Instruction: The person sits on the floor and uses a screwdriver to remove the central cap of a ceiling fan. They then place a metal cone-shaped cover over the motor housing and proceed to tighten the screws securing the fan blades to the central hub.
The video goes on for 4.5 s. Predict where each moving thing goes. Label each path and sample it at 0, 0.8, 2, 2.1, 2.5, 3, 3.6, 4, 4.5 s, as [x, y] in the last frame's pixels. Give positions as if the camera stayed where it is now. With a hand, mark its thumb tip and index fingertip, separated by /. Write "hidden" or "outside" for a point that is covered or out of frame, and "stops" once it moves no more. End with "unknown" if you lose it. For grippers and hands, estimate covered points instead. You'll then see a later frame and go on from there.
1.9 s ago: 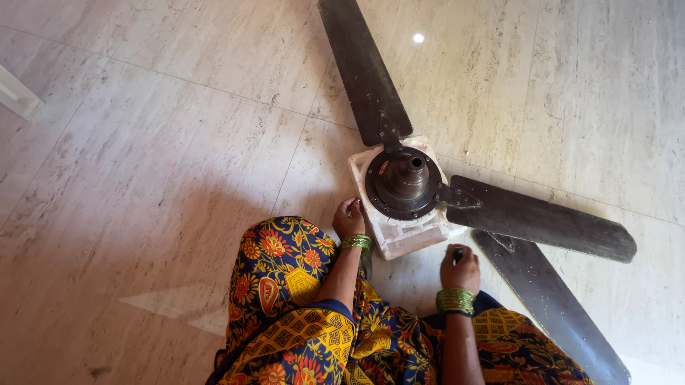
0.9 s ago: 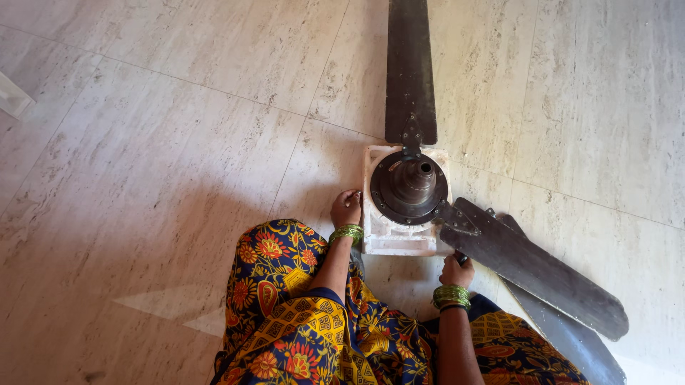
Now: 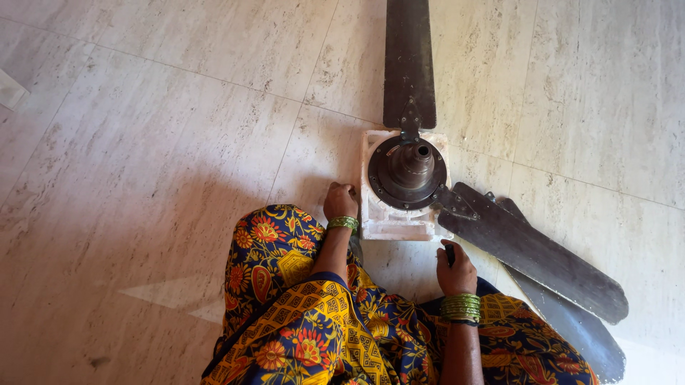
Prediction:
black-handled screwdriver: [449, 253] [471, 197] [455, 199] [455, 201] [460, 204] [461, 202] [459, 203] [456, 202] [449, 201]
left hand: [350, 192]/[352, 188] [353, 193]/[355, 184] [359, 210]/[357, 186] [369, 218]/[366, 181] [388, 224]/[382, 181] stops
right hand: [441, 251]/[443, 243] [470, 196]/[473, 193] [456, 201]/[460, 196] [456, 203]/[459, 196] [464, 204]/[476, 194] [467, 202]/[476, 194] [465, 202]/[472, 193] [462, 202]/[469, 194] [451, 205]/[453, 192]

